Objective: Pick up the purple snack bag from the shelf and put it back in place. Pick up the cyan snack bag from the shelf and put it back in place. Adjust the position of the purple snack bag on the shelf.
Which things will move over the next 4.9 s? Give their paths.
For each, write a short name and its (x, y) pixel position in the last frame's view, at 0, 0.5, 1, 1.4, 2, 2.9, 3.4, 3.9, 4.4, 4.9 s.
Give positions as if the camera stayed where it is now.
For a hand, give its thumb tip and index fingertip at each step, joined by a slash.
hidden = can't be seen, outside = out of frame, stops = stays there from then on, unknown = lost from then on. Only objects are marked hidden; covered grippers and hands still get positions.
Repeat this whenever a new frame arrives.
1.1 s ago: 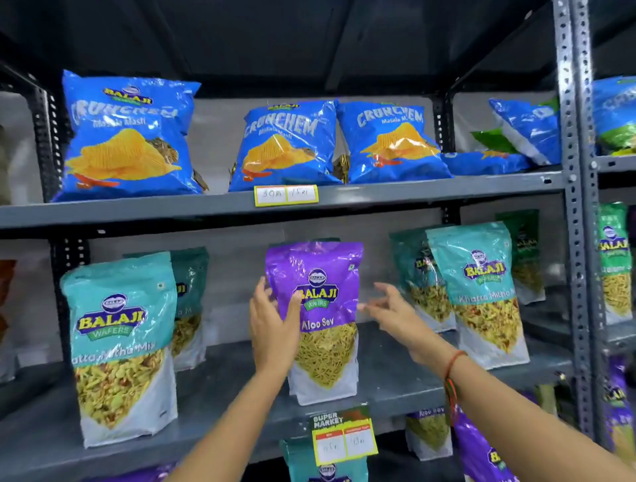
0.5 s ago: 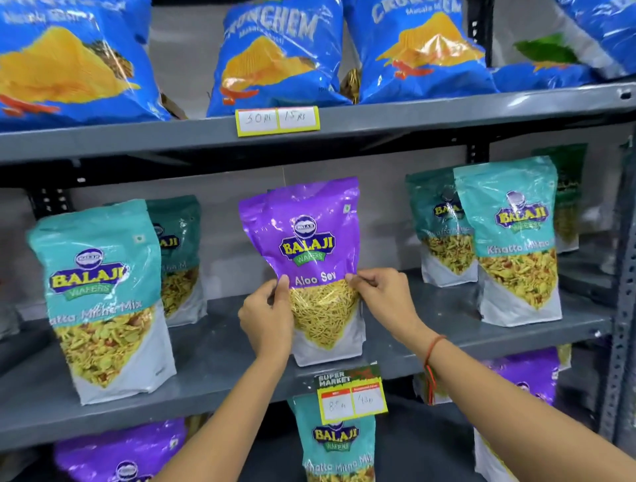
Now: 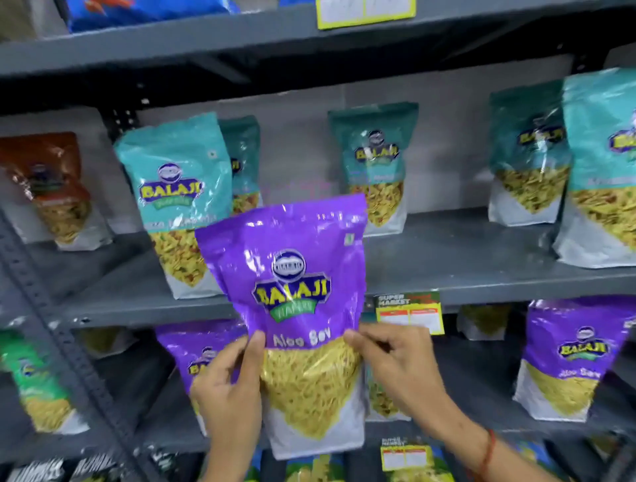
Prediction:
purple Aloo Sev snack bag: (300, 326) (289, 376) (289, 366) (318, 346) stops
cyan Khatta Mitha snack bag: (380, 388) (380, 388) (380, 388) (380, 388) (400, 392) (388, 196) (376, 200) (381, 199) (394, 189) (394, 189)
left hand: (257, 340)/(262, 345) (269, 392)/(268, 404) (270, 386)/(267, 388) (355, 378)/(346, 365) (372, 388)/(373, 410) (336, 184)/(341, 205) (353, 208)/(347, 210) (380, 279)/(359, 250) (380, 263)/(329, 224) (286, 428)/(268, 395)
right hand: (347, 334)/(360, 355) (322, 387)/(319, 392) (321, 389)/(319, 390) (397, 372)/(408, 390) (427, 382)/(428, 400) (427, 177)/(456, 207) (408, 204)/(409, 205) (409, 278)/(409, 244) (427, 255)/(449, 217) (332, 404)/(339, 366)

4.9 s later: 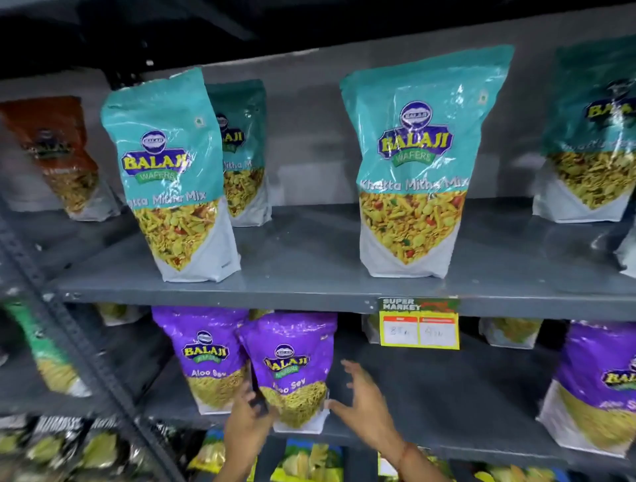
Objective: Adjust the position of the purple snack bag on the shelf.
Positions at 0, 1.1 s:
purple Aloo Sev snack bag: (292, 372) (386, 374)
left hand: (278, 421)/(262, 385) (380, 421)/(369, 392)
right hand: (326, 404)/(339, 364) (403, 406)/(411, 385)

